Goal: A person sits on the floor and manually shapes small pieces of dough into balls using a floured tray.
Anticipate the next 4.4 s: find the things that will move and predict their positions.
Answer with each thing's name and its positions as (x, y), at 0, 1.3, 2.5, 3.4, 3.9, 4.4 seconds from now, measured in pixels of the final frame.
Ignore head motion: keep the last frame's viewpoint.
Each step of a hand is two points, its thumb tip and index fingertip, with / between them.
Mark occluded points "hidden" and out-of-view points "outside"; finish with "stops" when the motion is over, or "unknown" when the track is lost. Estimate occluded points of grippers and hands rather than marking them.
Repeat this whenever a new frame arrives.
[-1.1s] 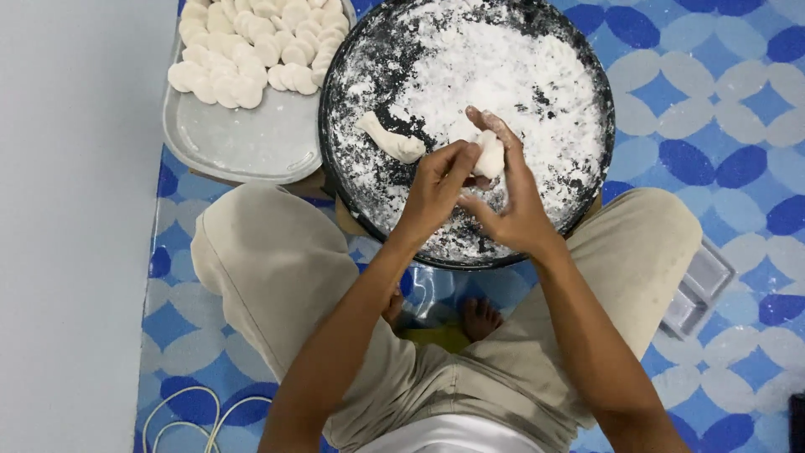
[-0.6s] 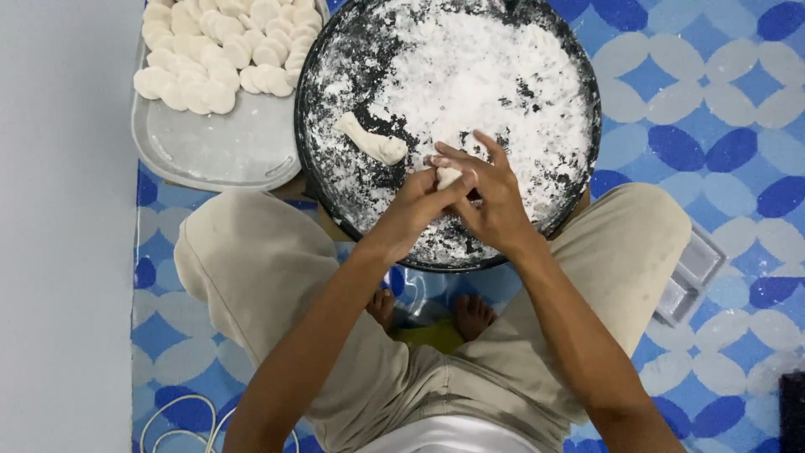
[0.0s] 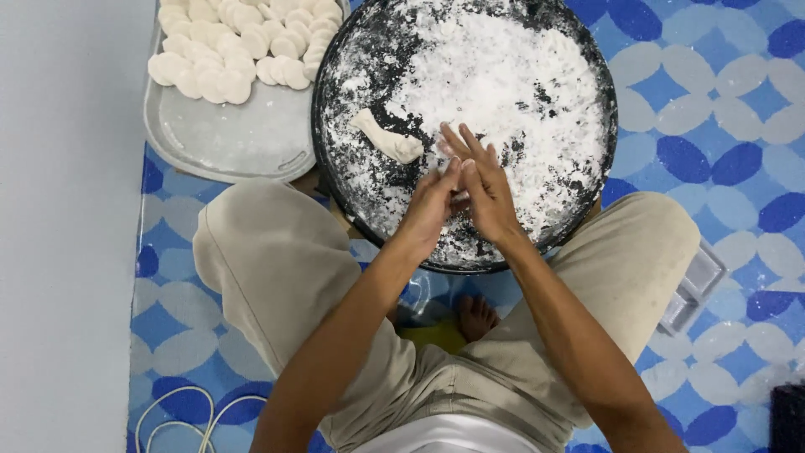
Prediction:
small round lump of white dough: hidden (454, 187) (470, 183) (459, 165) (464, 185) (463, 181)
left hand: (463, 155)/(478, 172) (440, 157)/(469, 159) (454, 160)/(475, 142) (470, 168)/(456, 135) (471, 178)/(466, 146) (482, 187)/(474, 147)
right hand: (466, 156)/(440, 132) (461, 176)/(441, 159) (462, 182)/(484, 138) (467, 159)/(445, 150) (461, 208)/(470, 140) (472, 166)/(479, 131)

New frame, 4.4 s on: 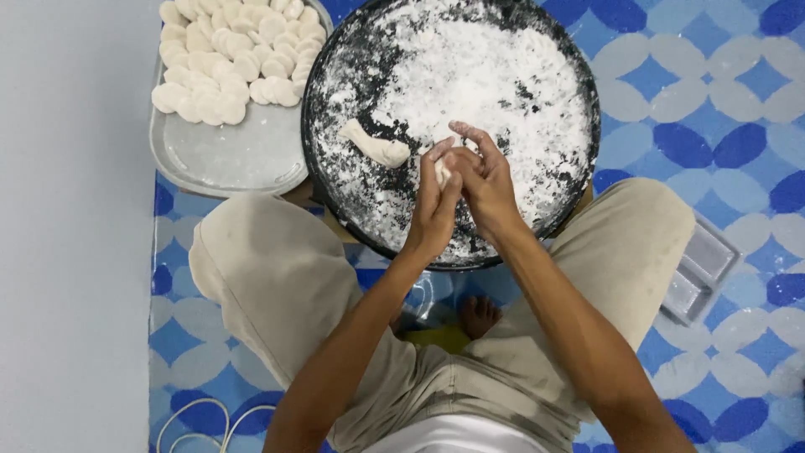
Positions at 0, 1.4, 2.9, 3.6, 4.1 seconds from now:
small round lump of white dough: (443, 174) (443, 175) (467, 172) (428, 173) (449, 216)
left hand: (457, 176)/(450, 139) (458, 190)/(446, 125) (465, 166)/(453, 145) (431, 170)/(436, 187) (452, 225)/(463, 196)
right hand: (451, 158)/(457, 125) (445, 147)/(415, 169) (454, 185)/(456, 155) (435, 201)/(443, 134) (421, 240)/(412, 186)

